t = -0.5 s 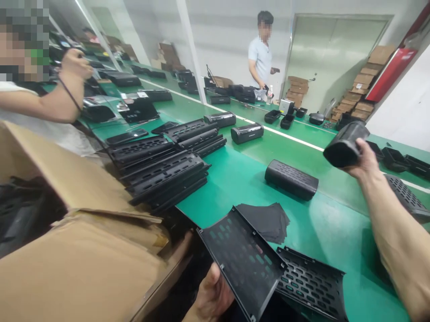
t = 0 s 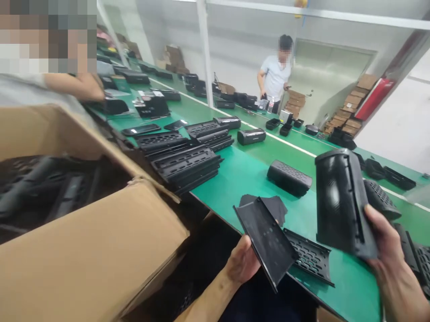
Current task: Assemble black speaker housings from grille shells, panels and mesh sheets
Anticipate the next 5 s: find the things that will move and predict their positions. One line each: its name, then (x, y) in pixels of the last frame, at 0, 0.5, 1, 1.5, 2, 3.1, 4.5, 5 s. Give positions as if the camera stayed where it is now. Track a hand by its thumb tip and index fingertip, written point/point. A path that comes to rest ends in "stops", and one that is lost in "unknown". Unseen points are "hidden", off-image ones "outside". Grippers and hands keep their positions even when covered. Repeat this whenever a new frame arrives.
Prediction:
black grille panel with mesh lining: (265, 241) (284, 268) (287, 266) (289, 259) (306, 246) (329, 261) (329, 254) (315, 250)
black speaker housing: (344, 204) (301, 248) (300, 250) (305, 245) (313, 237) (337, 254) (349, 251) (330, 241)
left hand: (246, 237)/(271, 229) (279, 263)/(296, 228) (285, 260)/(297, 225) (290, 251)/(302, 220) (275, 229)/(282, 197) (286, 264)/(288, 195) unknown
right hand: (352, 207)/(336, 203) (311, 264)/(308, 205) (306, 259)/(306, 206) (305, 254)/(307, 204) (315, 264)/(348, 230) (347, 276)/(363, 232) (353, 311)/(374, 237) (347, 320)/(372, 211)

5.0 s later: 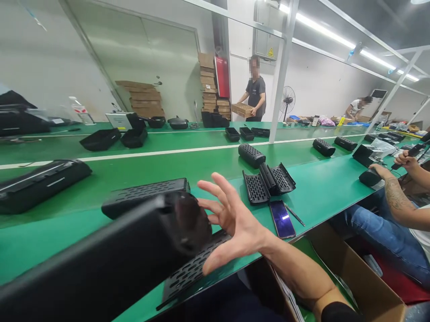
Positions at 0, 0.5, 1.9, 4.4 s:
black grille panel with mesh lining: (107, 298) (111, 300) (174, 266) outside
black speaker housing: (109, 274) (114, 268) (171, 245) outside
right hand: (173, 320)/(189, 183) (167, 268)/(114, 222) (201, 231)/(209, 198) unknown

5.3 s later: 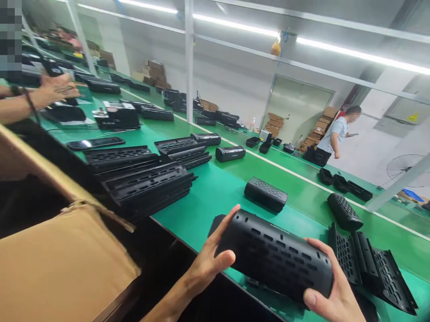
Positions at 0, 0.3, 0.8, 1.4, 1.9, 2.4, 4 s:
black grille panel with mesh lining: (275, 261) (301, 189) (301, 185) (296, 182) (300, 185) stops
black speaker housing: (275, 255) (300, 191) (301, 187) (295, 184) (300, 187) stops
black slotted grille shell: (272, 294) (272, 294) (272, 294) (272, 294) (272, 294) (276, 279) (290, 239)
left hand: (227, 252)/(237, 207) (216, 206)/(211, 196) (210, 213)/(207, 208) (210, 215)/(208, 215) (211, 217)/(210, 217) (212, 218)/(210, 217) (209, 218)/(209, 220)
right hand: (308, 293)/(307, 243) (312, 201)/(317, 199) (300, 185)/(311, 189) (301, 190)/(303, 193) (305, 191)/(305, 192) (286, 271)/(282, 263) (289, 256)/(290, 254)

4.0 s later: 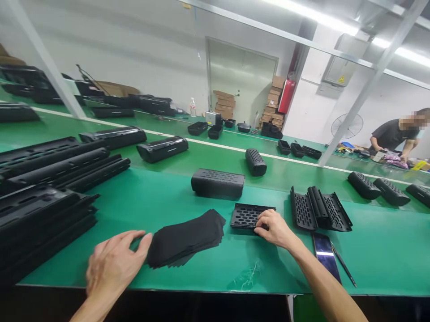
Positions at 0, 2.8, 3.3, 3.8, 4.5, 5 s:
black slotted grille shell: (253, 217) (265, 201) stops
smartphone: (326, 258) (326, 258) (321, 250) (322, 289) (225, 242) (228, 243)
right hand: (257, 232)/(257, 230) (210, 232)/(212, 237) (306, 258)/(312, 251) (315, 279)/(321, 258) (239, 231)/(239, 220) (235, 260)/(236, 266)

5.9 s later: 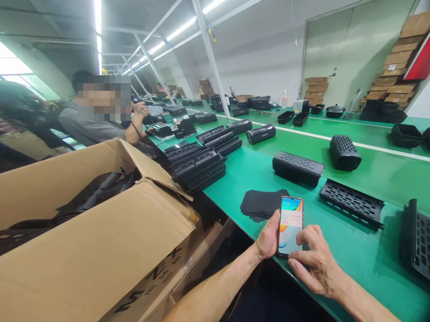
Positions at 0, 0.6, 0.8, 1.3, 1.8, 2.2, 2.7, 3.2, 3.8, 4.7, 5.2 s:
left hand: (278, 209)/(296, 214) (277, 209)/(297, 210) (277, 209)/(297, 211) (280, 209)/(299, 210) (279, 210)/(297, 210) (279, 212)/(298, 211) (281, 213)/(298, 210) (286, 217)/(296, 211) (287, 222)/(296, 211) (286, 218)/(298, 210) (285, 218)/(297, 211)
right hand: (293, 257)/(291, 265) (293, 256)/(290, 263) (292, 257)/(289, 263) (301, 237)/(295, 226) (301, 235)/(300, 230) (301, 234)/(301, 226) (301, 234)/(299, 221) (300, 234)/(299, 221) (301, 234)/(298, 221) (294, 238)/(289, 217) (300, 233)/(299, 215)

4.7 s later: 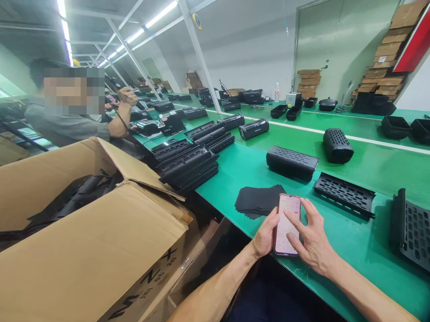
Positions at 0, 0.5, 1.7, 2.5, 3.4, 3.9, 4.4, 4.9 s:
left hand: (281, 214)/(293, 205) (280, 213)/(292, 205) (280, 212)/(291, 207) (279, 213)/(291, 209) (279, 212)/(291, 207) (279, 212)/(291, 206) (279, 211)/(290, 207) (273, 208)/(284, 203)
right hand: (289, 233)/(284, 212) (296, 228)/(294, 210) (298, 226)/(296, 224) (297, 227)/(296, 224) (296, 228)/(294, 222) (294, 230)/(293, 219) (305, 221)/(303, 211) (292, 241)/(291, 205)

